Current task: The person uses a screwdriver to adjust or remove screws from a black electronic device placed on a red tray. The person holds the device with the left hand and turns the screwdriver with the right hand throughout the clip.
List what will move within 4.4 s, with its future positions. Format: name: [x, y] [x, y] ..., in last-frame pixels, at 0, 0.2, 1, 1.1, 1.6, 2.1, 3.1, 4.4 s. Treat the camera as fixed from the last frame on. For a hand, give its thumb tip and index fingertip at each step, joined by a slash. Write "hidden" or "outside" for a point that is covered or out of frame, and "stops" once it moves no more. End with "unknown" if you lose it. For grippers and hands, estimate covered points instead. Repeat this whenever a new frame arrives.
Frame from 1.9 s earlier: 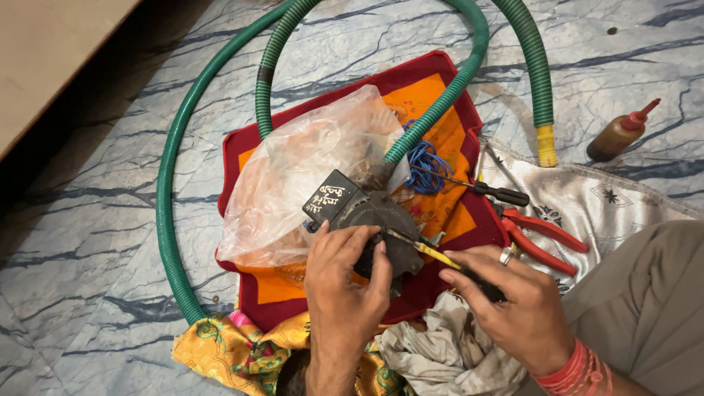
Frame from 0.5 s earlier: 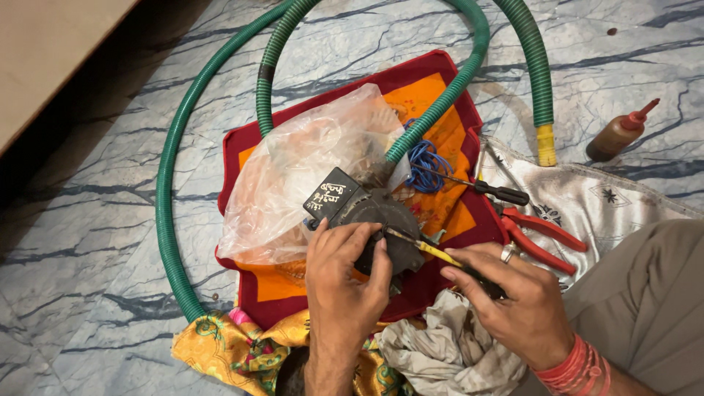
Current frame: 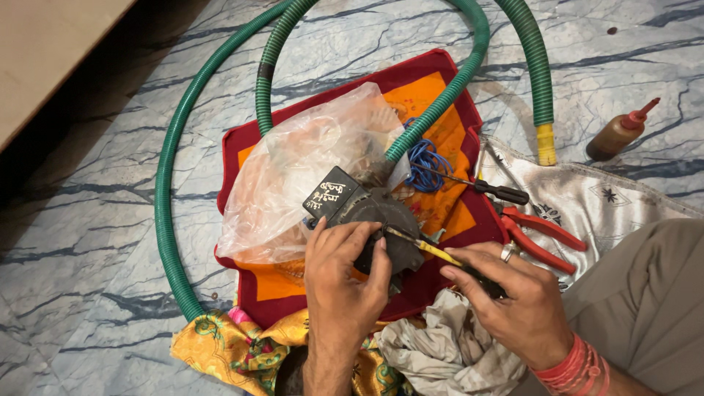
right hand: [448, 274]/[452, 248] [449, 274]/[453, 249] [449, 274]/[454, 248] [449, 275]/[454, 250] [448, 271]/[442, 265] [437, 279]/[442, 257] [452, 280]/[453, 261] [449, 275]/[453, 256]

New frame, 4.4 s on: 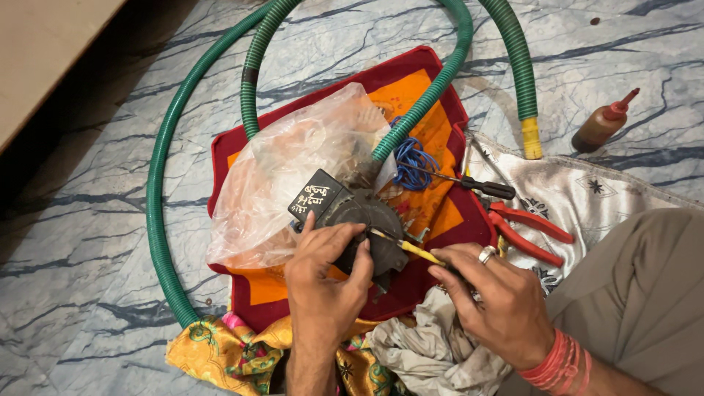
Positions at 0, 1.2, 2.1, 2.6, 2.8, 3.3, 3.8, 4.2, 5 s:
right hand: [437, 272]/[441, 252] [442, 259]/[437, 278] [435, 275]/[429, 262] [435, 275]/[422, 245] [432, 274]/[425, 249] [440, 262]/[425, 268] [434, 284]/[436, 271] [436, 268]/[440, 245] [443, 259]/[440, 281]

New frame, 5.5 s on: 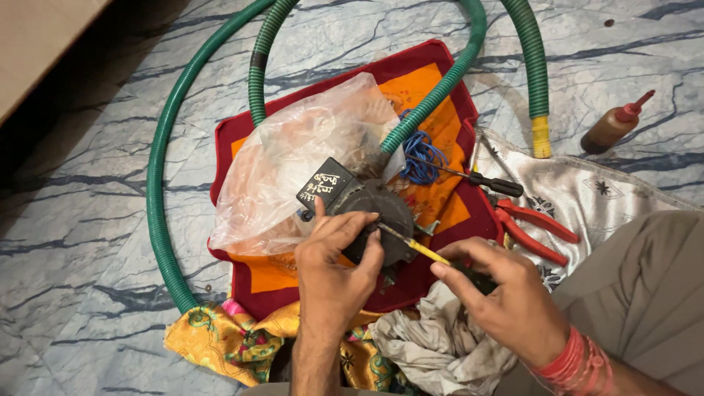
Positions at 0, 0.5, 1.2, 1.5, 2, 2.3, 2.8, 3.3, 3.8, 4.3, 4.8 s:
right hand: [439, 271]/[445, 257] [453, 266]/[460, 245] [448, 274]/[449, 246] [447, 274]/[448, 246] [446, 275]/[449, 246] [446, 274]/[447, 245] [448, 271]/[458, 243] [450, 273]/[444, 244] [449, 272]/[444, 246] [465, 254]/[455, 273] [449, 273]/[451, 248]

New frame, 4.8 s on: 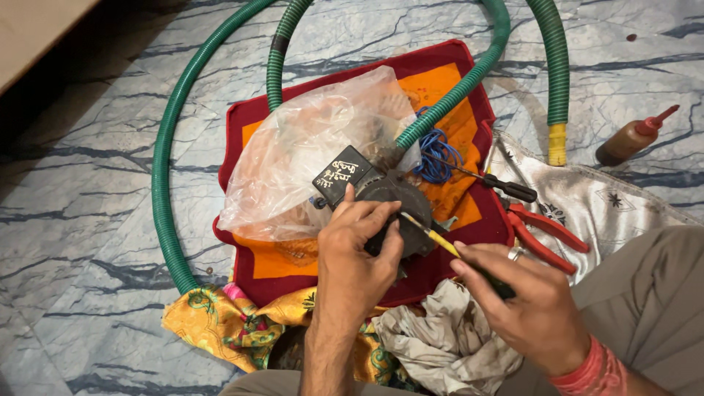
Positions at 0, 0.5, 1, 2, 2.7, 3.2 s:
screwdriver with yellow shaft and dark green handle: [454, 252] [455, 258] [475, 262] [527, 228] [519, 231] [514, 233]
left hand: [393, 224]/[398, 203] [392, 225]/[398, 204] [400, 222]/[393, 195] [411, 243]/[371, 181] [396, 231]/[376, 169] [394, 228]/[372, 168]
right hand: [461, 270]/[465, 246] [473, 250]/[457, 279] [464, 282]/[479, 274] [487, 249]/[509, 247] [480, 257]/[494, 243] [475, 262]/[488, 244]

